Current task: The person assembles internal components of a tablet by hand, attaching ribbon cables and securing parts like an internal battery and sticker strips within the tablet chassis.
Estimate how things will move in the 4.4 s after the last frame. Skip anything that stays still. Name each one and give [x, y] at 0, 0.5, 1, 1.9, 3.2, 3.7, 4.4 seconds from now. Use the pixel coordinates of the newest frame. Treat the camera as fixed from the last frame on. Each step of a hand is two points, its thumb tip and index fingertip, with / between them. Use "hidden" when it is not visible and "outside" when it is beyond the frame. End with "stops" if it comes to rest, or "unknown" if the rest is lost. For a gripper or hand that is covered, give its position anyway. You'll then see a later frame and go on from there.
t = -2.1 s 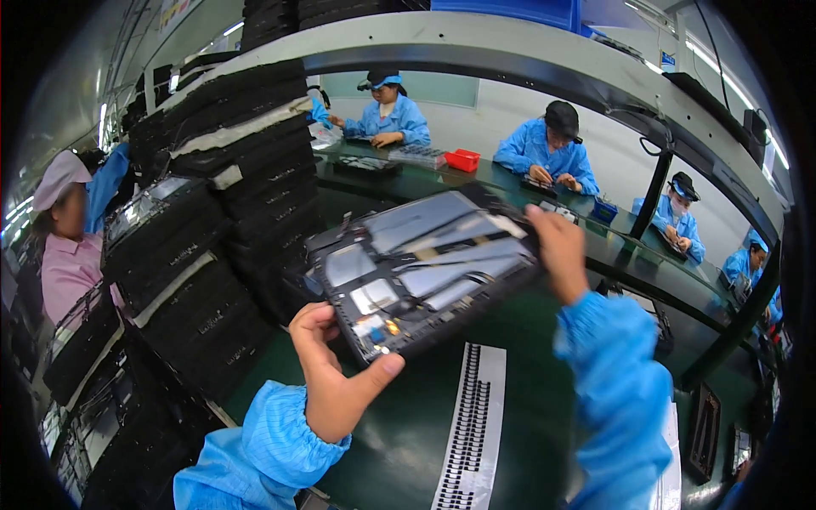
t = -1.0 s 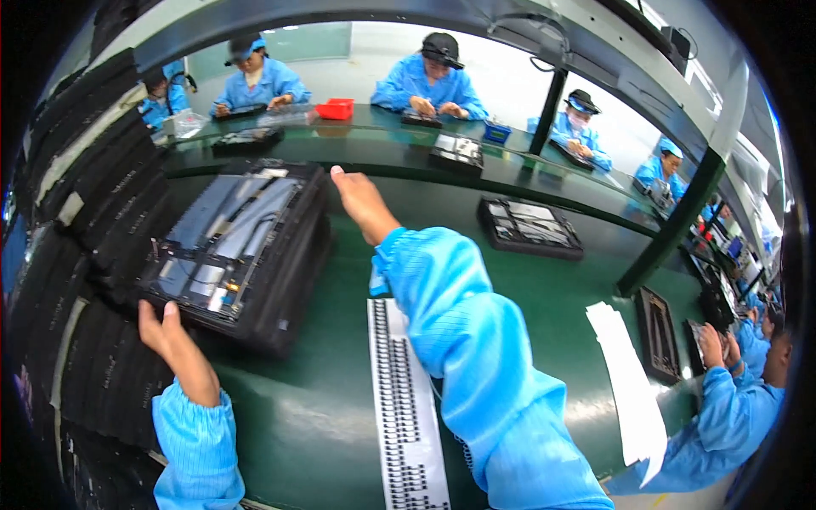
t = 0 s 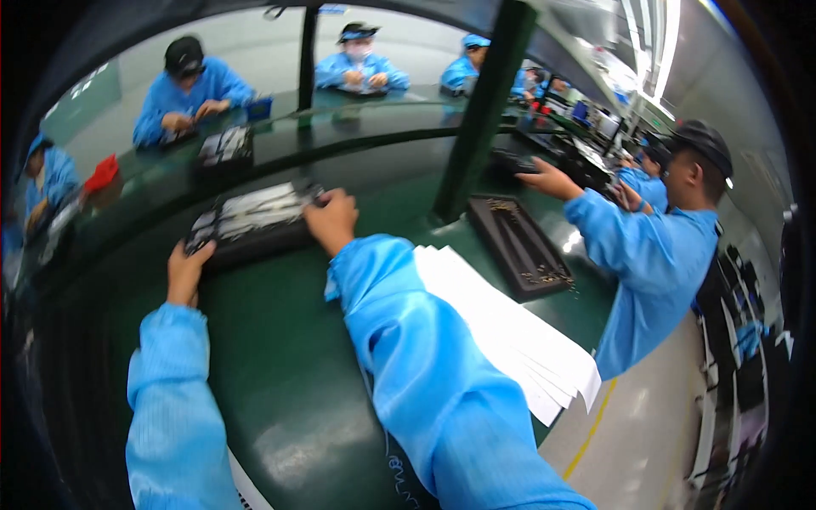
open tablet chassis on black foam tray: [252, 217] [232, 251] [318, 401] [343, 397] [304, 429] [307, 423] [312, 424]
left hand: [212, 241]/[195, 231] [180, 359]/[151, 282] [264, 445]/[222, 378] outside/[225, 486] outside outside/[326, 503] outside/[323, 503]
right hand: [304, 207]/[324, 200] [323, 234]/[343, 224] [394, 342]/[401, 317] [444, 343]/[454, 341] [414, 464]/[412, 463] [374, 489]/[372, 484] [372, 487]/[372, 482]

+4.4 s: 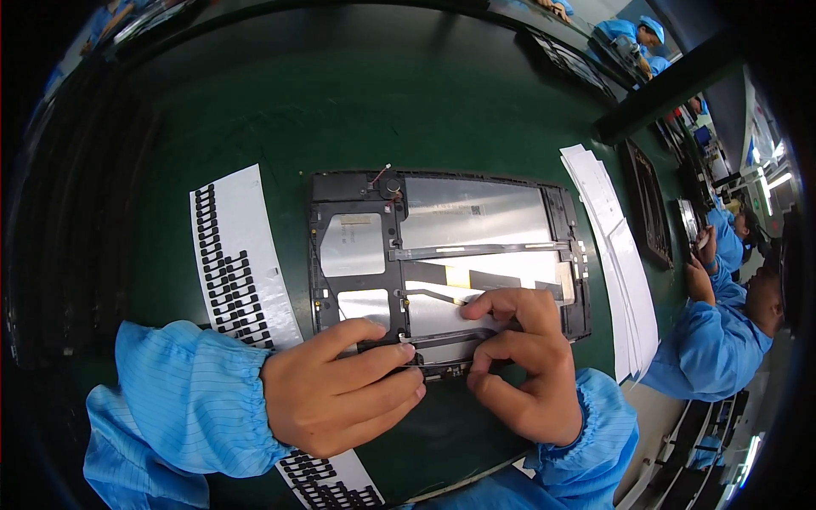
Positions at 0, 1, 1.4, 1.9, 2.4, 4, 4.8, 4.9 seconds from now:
open tablet chassis on black foam tray: [446, 270] [441, 259] [478, 253] [478, 253] [478, 253] [475, 260] [512, 281] [512, 281]
left hand: [385, 397]/[408, 385] [405, 404]/[431, 390] [259, 328]/[249, 267] [265, 318]/[233, 244] [390, 405]/[429, 341] [487, 394]/[512, 373] [417, 439]/[485, 384] [333, 408]/[332, 306]
right hand: [481, 380]/[487, 373] [482, 382]/[481, 372] [421, 333]/[425, 334] [252, 248]/[276, 238] [624, 344]/[626, 340] [553, 367]/[561, 354] [581, 325]/[591, 299] [586, 312]/[592, 290]

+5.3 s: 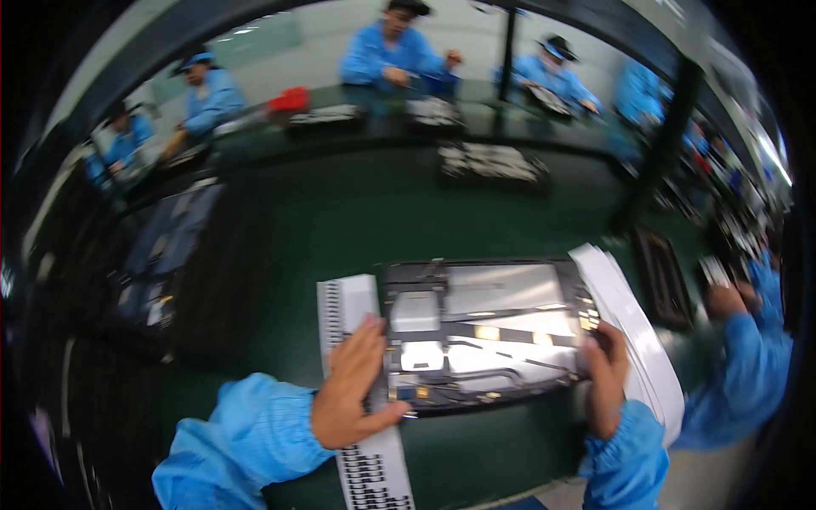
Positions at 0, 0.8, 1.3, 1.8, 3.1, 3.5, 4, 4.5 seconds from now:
open tablet chassis on black foam tray: [488, 331] [170, 248] [162, 241] [169, 238] [159, 243] stops
open tablet chassis on black foam tray: [492, 164] [492, 164] [492, 164] [492, 164] [492, 164] [492, 164] [492, 164] [378, 182]
left hand: [404, 410]/[381, 337] [164, 340]/[123, 331] [130, 332]/[102, 318] [131, 322]/[136, 301] [590, 342]/[591, 304] [511, 323]/[519, 266] [361, 213]/[350, 190] [334, 178]/[306, 176]
right hand: [585, 343]/[594, 322] [233, 128]/[236, 145] [258, 139]/[263, 155] [212, 243]/[250, 222] [631, 370]/[638, 360] [607, 336]/[616, 312] [456, 191]/[464, 183] [422, 173]/[445, 184]

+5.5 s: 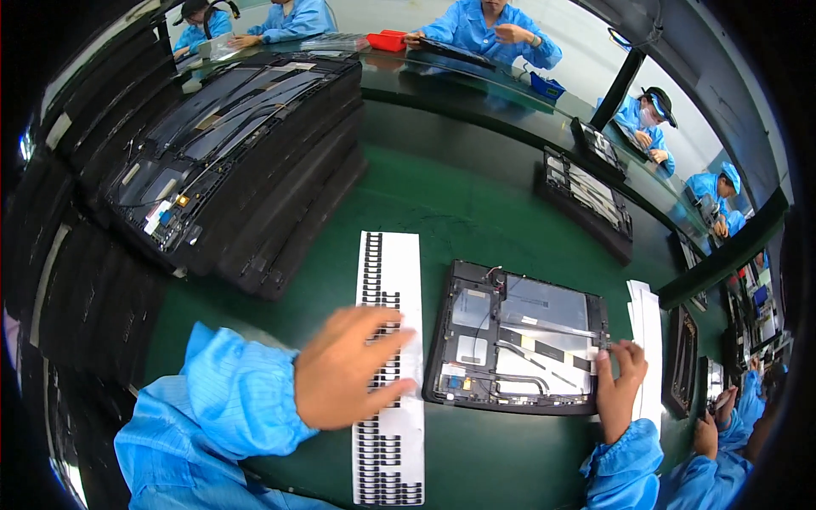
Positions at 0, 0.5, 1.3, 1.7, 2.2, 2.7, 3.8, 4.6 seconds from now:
open tablet chassis on black foam tray: [520, 339] [535, 316] [529, 339] [521, 337] [523, 336] [518, 335] [542, 350] [548, 329]
left hand: [407, 399]/[414, 335] [403, 369]/[395, 297] [465, 424]/[495, 410] [462, 423]/[489, 412] [473, 433]/[496, 425] [474, 434]/[499, 421] [362, 441]/[392, 417] [508, 433]/[537, 419]
right hand: [604, 359]/[615, 349] [413, 300]/[426, 300] [531, 418]/[533, 413] [529, 416]/[535, 411] [530, 422]/[537, 406] [529, 425]/[533, 409] [491, 464]/[504, 459] [584, 413]/[588, 411]

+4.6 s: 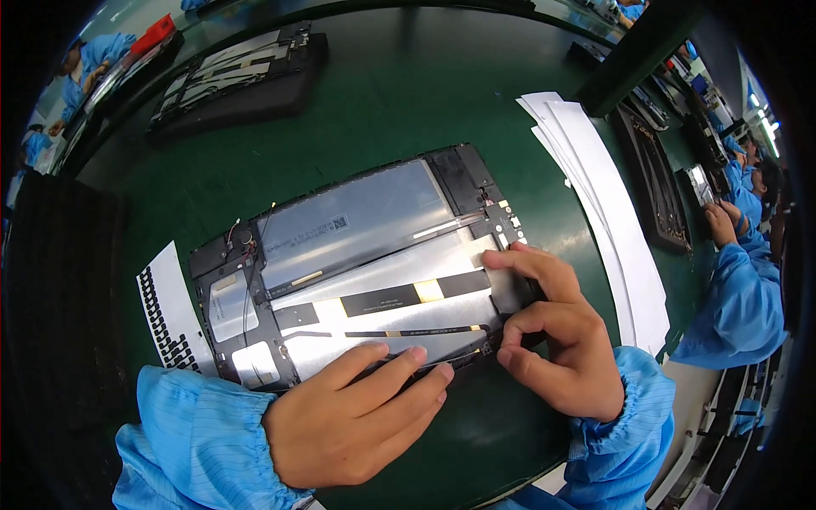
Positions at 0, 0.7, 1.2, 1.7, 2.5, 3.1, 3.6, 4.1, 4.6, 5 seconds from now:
open tablet chassis on black foam tray: [232, 76] [232, 76] [232, 76] [232, 76] [232, 76] [232, 76] [234, 98] [222, 63] [401, 244] [291, 313]
left hand: [399, 427]/[430, 398] [425, 412]/[455, 383] [434, 407]/[467, 378] [305, 402]/[229, 317] unknown
right hand: [512, 359]/[517, 356] [511, 362]/[512, 351] [505, 349]/[510, 343] [509, 275]/[515, 241] unknown

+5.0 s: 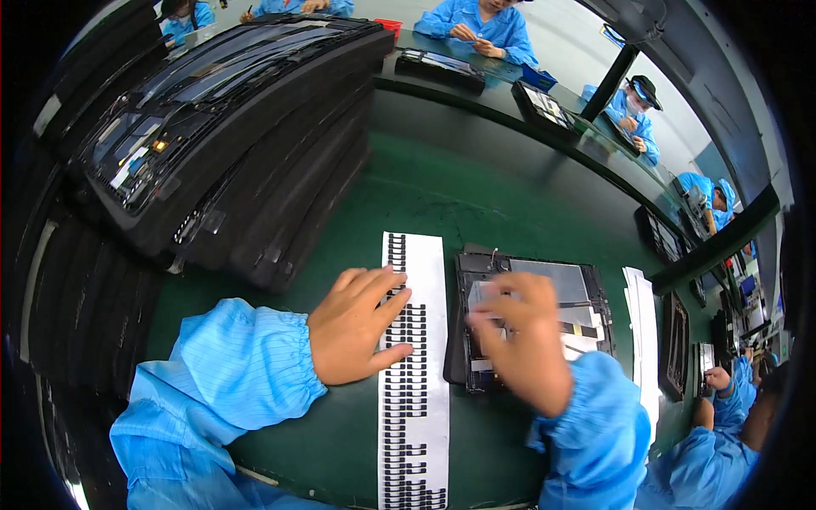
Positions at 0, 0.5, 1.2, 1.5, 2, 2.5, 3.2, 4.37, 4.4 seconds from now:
left hand: [405, 354]/[412, 291] [391, 349]/[399, 289] [472, 415]/[505, 387] [477, 410]/[501, 395] [488, 414]/[507, 409] [485, 415]/[504, 411] [398, 431]/[431, 417] [530, 404]/[546, 396] [531, 403]/[546, 396]
right hand: [479, 320]/[485, 314] [426, 306]/[432, 297] [568, 391]/[570, 389] [547, 397]/[550, 394] [544, 397]/[548, 391] [545, 398]/[551, 384] [442, 456]/[448, 444] [595, 382]/[596, 379] [596, 381]/[597, 379]

